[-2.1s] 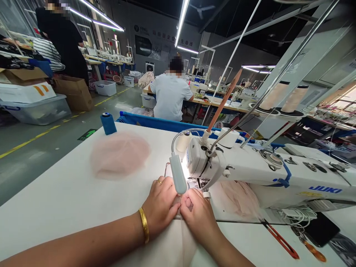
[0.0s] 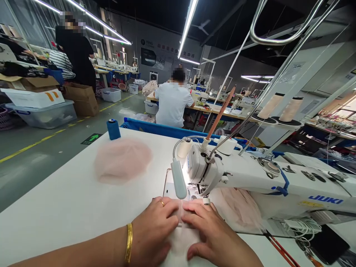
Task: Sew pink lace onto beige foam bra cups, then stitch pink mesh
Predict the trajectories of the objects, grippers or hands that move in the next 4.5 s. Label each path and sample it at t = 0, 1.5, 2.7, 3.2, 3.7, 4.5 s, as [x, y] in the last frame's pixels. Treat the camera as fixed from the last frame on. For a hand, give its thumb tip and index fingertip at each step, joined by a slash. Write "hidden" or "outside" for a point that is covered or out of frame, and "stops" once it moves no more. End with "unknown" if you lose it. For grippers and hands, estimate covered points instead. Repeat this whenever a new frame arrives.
sheer pink mesh piece: [180, 234] [181, 215] [180, 211] [181, 209] [181, 205] [181, 200]
left hand: [171, 241]/[177, 228] [173, 210]/[171, 218] [170, 216]/[168, 225] [170, 213]/[169, 219] [173, 203]/[170, 212] [174, 200]/[178, 201]
right hand: [187, 239]/[184, 223] [192, 217]/[186, 221] [191, 221]/[183, 225] [195, 215]/[181, 211] [196, 210]/[182, 206] [194, 205]/[183, 191]

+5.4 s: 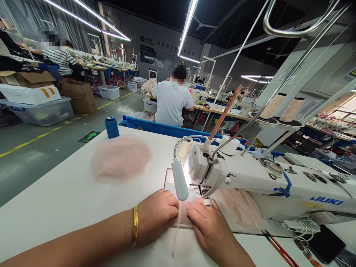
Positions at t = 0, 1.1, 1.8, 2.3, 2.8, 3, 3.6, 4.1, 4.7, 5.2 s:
sheer pink mesh piece: [181, 219] [178, 215] [182, 216] [182, 210] [182, 204] [182, 202] [170, 201] [153, 245] [167, 244] [172, 243]
left hand: [174, 215]/[168, 222] [170, 211]/[178, 209] [179, 220]/[175, 230] [173, 212]/[171, 222] [175, 199]/[178, 205] [175, 197]/[178, 200] [167, 193]/[164, 199] [161, 210]/[155, 206] [178, 215]/[172, 210] [182, 211]/[178, 222]
right hand: [197, 218]/[190, 224] [186, 226]/[183, 226] [189, 224]/[187, 232] [191, 215]/[181, 216] [192, 205]/[181, 197] [191, 203]/[182, 190] [183, 215]/[171, 204] [179, 227]/[164, 228] [182, 217]/[185, 219] [184, 210]/[182, 212]

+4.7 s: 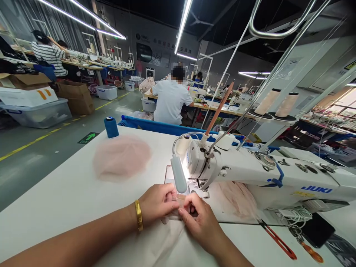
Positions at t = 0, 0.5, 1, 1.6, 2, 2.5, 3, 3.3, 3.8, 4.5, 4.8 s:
sheer pink mesh piece: [169, 234] [173, 232] [174, 233] [174, 234] [171, 234] [177, 224] [177, 216] [178, 214] [180, 210] [182, 199] [181, 204]
left hand: [178, 207]/[172, 203] [182, 203]/[178, 214] [182, 207]/[181, 208] [182, 208]/[179, 207] [176, 200]/[177, 198] [177, 200]/[177, 209] [175, 196]/[178, 201] [175, 196]/[177, 200] [170, 213]/[174, 215] [179, 197]/[179, 205] [175, 208]/[173, 217]
right hand: [182, 209]/[184, 211] [183, 203]/[182, 205] [187, 202]/[186, 210] [186, 203]/[186, 211] [185, 198]/[188, 206] [188, 200]/[182, 204] [190, 198]/[181, 198] [192, 198]/[183, 198] [189, 207]/[184, 213] [192, 200]/[188, 205] [194, 212]/[189, 221]

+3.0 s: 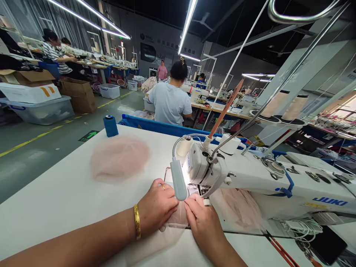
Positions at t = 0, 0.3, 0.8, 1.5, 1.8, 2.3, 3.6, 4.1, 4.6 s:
sheer pink mesh piece: [175, 225] [177, 222] [178, 218] [182, 206] [180, 211] [179, 208] [168, 208] [177, 214] [182, 212]
left hand: [174, 202]/[177, 208] [174, 202]/[176, 207] [168, 221]/[171, 223] [178, 204]/[178, 213] [173, 215]/[171, 226] [172, 206]/[168, 214] [165, 193]/[163, 198] [169, 212]/[166, 215] [173, 216]/[168, 224]
right hand: [190, 204]/[181, 204] [191, 205]/[182, 204] [189, 215]/[183, 222] [192, 208]/[187, 213] [194, 221]/[188, 231] [194, 215]/[179, 213] [194, 215]/[177, 212] [193, 220]/[180, 222] [198, 217]/[183, 215]

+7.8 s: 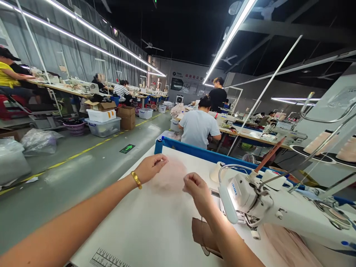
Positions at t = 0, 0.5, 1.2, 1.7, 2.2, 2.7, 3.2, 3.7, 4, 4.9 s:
sheer pink mesh piece: [168, 185] [171, 171] hidden hidden hidden hidden hidden hidden hidden hidden
sheer pink mesh piece: hidden hidden [268, 263] [247, 265] outside [222, 263] [236, 264] [228, 263] [225, 262] [230, 263]
left hand: [167, 161]/[167, 165] [164, 153]/[162, 153] [217, 241]/[231, 253] outside [208, 258]/[215, 260] [193, 254]/[195, 252] [221, 226]/[215, 225] [216, 230]/[215, 227] [219, 238]/[217, 233] [235, 234]/[226, 234]
right hand: [185, 177]/[186, 182] [188, 175]/[188, 168] outside [269, 266]/[260, 247] outside/[261, 259] [242, 256]/outside outside/[250, 253] [235, 237]/[237, 240] [236, 246]/[232, 236] [234, 231]/[235, 237]

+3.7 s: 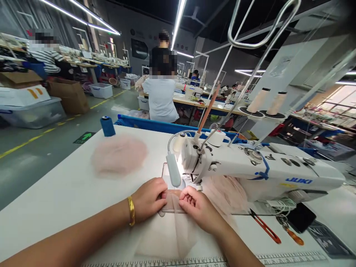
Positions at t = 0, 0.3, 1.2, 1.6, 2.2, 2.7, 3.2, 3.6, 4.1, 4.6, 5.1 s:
left hand: [163, 201]/[162, 199] [165, 207]/[163, 204] [177, 200]/[171, 202] [177, 201]/[173, 202] [176, 201]/[170, 201] [176, 202]/[169, 202] [174, 201]/[170, 203] [176, 203]/[176, 201] [176, 202]/[171, 201] [177, 201]/[172, 201] [178, 201]/[175, 202]
right hand: [179, 201]/[180, 203] [175, 211]/[176, 202] [177, 197]/[179, 202] [178, 196]/[179, 203] stops

